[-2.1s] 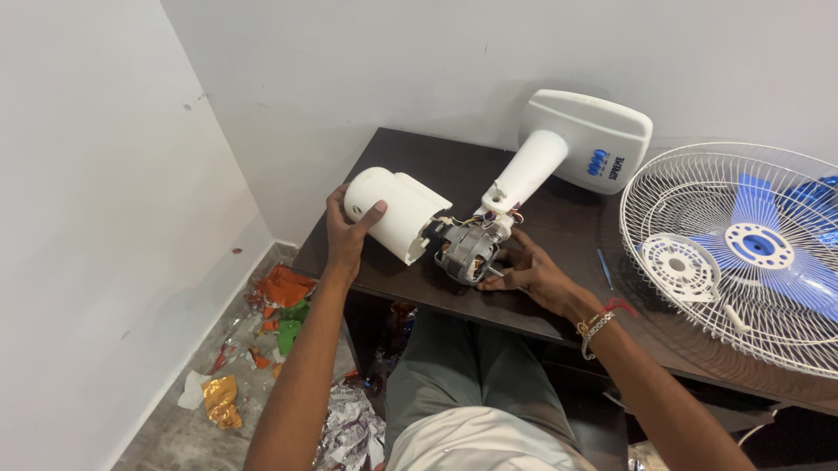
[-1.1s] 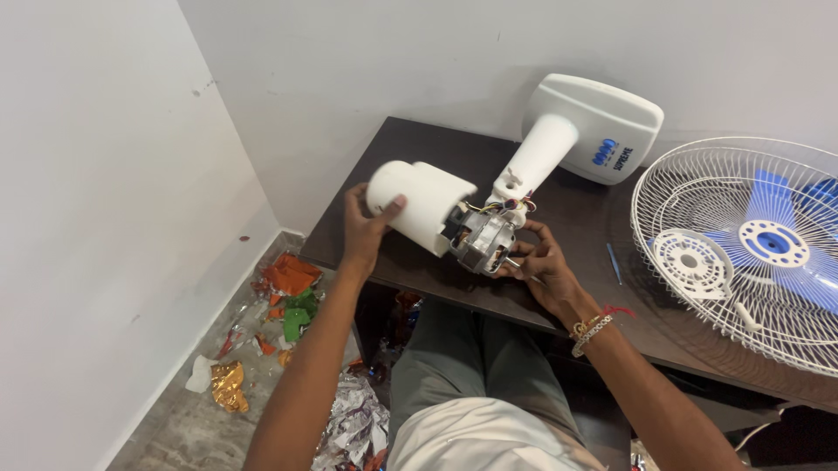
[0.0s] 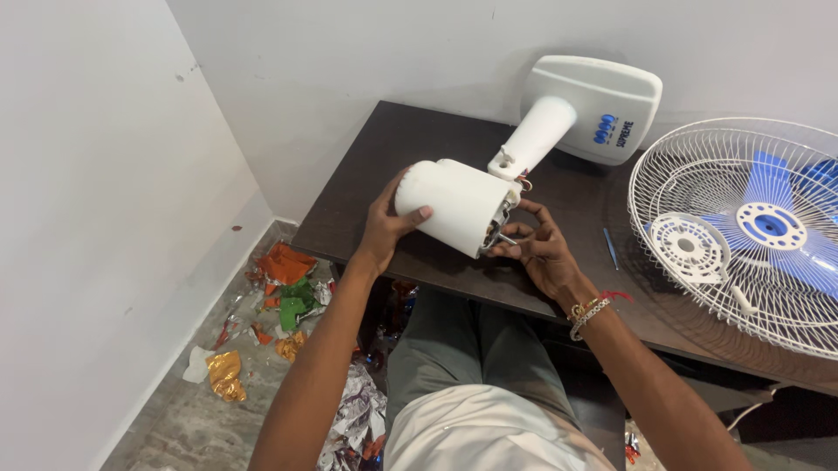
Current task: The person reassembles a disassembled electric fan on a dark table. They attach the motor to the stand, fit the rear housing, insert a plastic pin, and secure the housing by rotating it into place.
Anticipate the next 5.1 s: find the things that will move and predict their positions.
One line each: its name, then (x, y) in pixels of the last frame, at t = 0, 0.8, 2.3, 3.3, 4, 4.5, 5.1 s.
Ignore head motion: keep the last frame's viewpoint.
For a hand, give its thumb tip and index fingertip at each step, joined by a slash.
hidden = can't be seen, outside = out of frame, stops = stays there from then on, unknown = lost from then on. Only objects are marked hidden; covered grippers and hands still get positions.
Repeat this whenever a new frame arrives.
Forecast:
white plastic motor housing: (457, 205) (457, 203) (468, 218) (472, 216) (469, 215) (475, 222) (476, 222)
left hand: (433, 214)/(417, 171) (429, 199)/(409, 176) (442, 182)/(429, 196) (434, 179)/(423, 202) (428, 180)/(420, 200) (436, 191)/(429, 202) (449, 210)/(433, 182)
right hand: (516, 250)/(516, 204) (520, 254)/(516, 201) (510, 245)/(511, 198) (537, 228)/(523, 252) (523, 239)/(510, 245) (515, 248)/(500, 254) (551, 195)/(559, 180)

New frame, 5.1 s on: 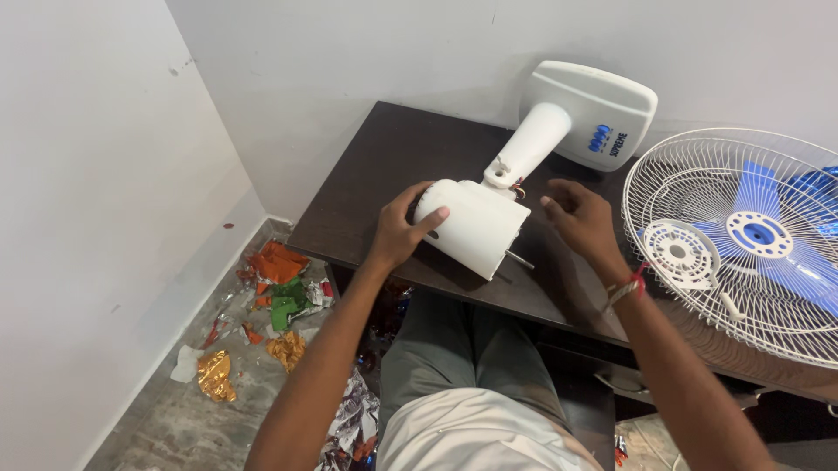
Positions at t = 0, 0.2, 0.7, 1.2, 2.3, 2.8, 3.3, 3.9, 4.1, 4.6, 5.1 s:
white plastic motor housing: (473, 226) (473, 227) (502, 229) (506, 231) stops
small white plastic pin: (731, 306) (731, 306) (731, 306) (731, 306) (743, 303) (713, 278) (563, 246) (518, 266) (509, 274) (468, 262) (478, 260)
left hand: (446, 214)/(430, 185) (442, 237)/(438, 181) (477, 277)/(466, 185) (478, 270)/(470, 188) (467, 233)/(462, 198) (468, 233)/(462, 198) (471, 233)/(465, 198) (489, 272)/(480, 259) (508, 288)/(508, 276) (470, 267)/(472, 252) (483, 274)/(475, 258)
right hand: (546, 201)/(554, 186) (524, 197)/(520, 170) (535, 182)/(526, 165) (570, 215)/(557, 200) (721, 318)/(735, 301) (699, 285)/(710, 268) (564, 267)/(567, 248) (518, 287)/(516, 280) (518, 304)/(512, 295) (568, 262)/(586, 242) (549, 267)/(555, 237)

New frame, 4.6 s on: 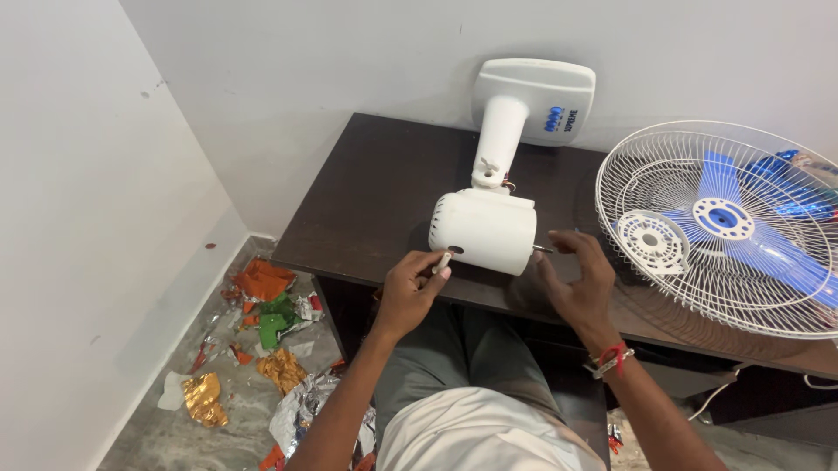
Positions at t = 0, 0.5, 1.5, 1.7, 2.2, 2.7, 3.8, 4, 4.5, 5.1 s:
white plastic motor housing: (483, 230) (483, 232) (481, 231) (481, 231) (484, 232) (482, 233) (480, 217) (477, 219) (484, 214) (505, 208)
white fan stand with motor: (504, 123) (504, 123) (504, 123) (504, 123) (506, 125) (505, 126) (492, 113) stops
small white plastic pin: (443, 262) (452, 259) (442, 253) (443, 253) (446, 252) (443, 250) (442, 245) (439, 248) (445, 248) (462, 236)
right hand: (539, 255)/(554, 235) (523, 262)/(526, 233) (524, 252)/(522, 239) (521, 254)/(523, 241) (529, 252)/(525, 261) (534, 237)/(518, 237) (549, 253)/(544, 209) (533, 246)/(536, 213) (550, 233)/(532, 219) (583, 218)/(518, 210)

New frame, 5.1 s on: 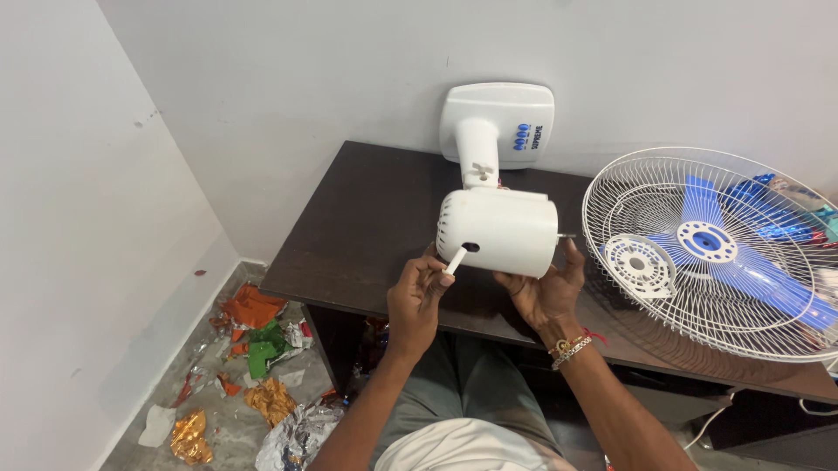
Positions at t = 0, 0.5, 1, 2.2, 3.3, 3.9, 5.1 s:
white fan stand with motor: (479, 141) (486, 141) (485, 139) (490, 141) (487, 143) (492, 142) (499, 143)
small white plastic pin: (456, 260) (465, 258) (459, 253) (450, 245) (442, 251) (447, 242) (444, 244)
left hand: (450, 278)/(444, 270) (462, 276)/(452, 269) (455, 269)/(450, 260) (449, 255)/(442, 250) (447, 259)/(440, 247) (449, 254)/(446, 245) (448, 254)/(440, 239)
right hand: (575, 240)/(511, 232) (595, 243)/(513, 226) (584, 244)/(502, 239) (579, 240)/(501, 236) (569, 240)/(496, 235) stops

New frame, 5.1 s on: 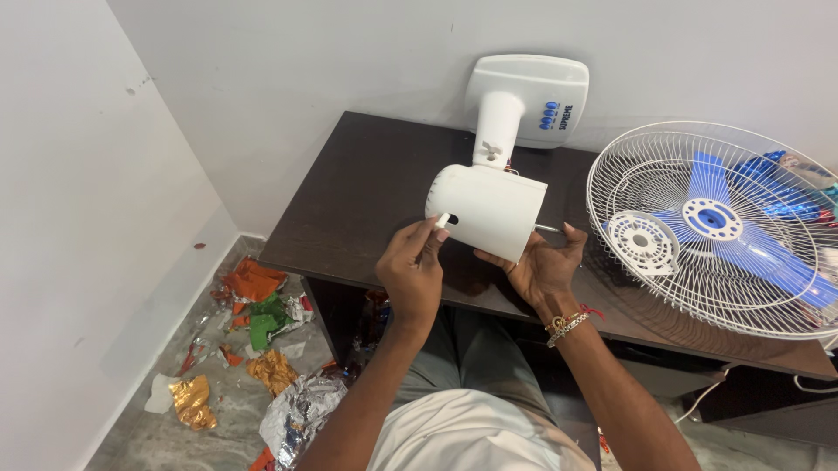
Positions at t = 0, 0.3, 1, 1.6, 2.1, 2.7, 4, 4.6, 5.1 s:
small white plastic pin: (443, 221) (443, 221) (441, 221) (445, 221) (452, 273) (435, 259) hidden (402, 217) (421, 213)
left hand: (447, 231)/(438, 216) (453, 228)/(440, 222) (446, 217)/(438, 244) (450, 229)/(443, 223) (474, 275)/(450, 254) (447, 260)/(436, 250) (484, 234)/(435, 168) (412, 214)/(416, 198) (427, 217)/(422, 203)

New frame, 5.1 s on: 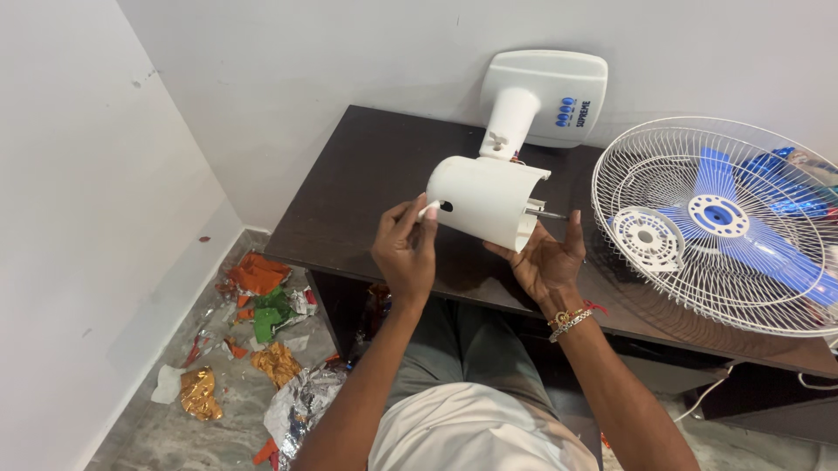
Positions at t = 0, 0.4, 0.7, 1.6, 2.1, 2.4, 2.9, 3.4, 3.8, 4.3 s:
left hand: (435, 213)/(430, 199) (447, 222)/(437, 214) (442, 224)/(432, 217) (427, 222)/(431, 214) (430, 220)/(439, 211) (439, 222)/(434, 211) (436, 210)/(434, 219) (440, 217)/(430, 209) (439, 226)/(434, 220) (443, 218)/(434, 215)

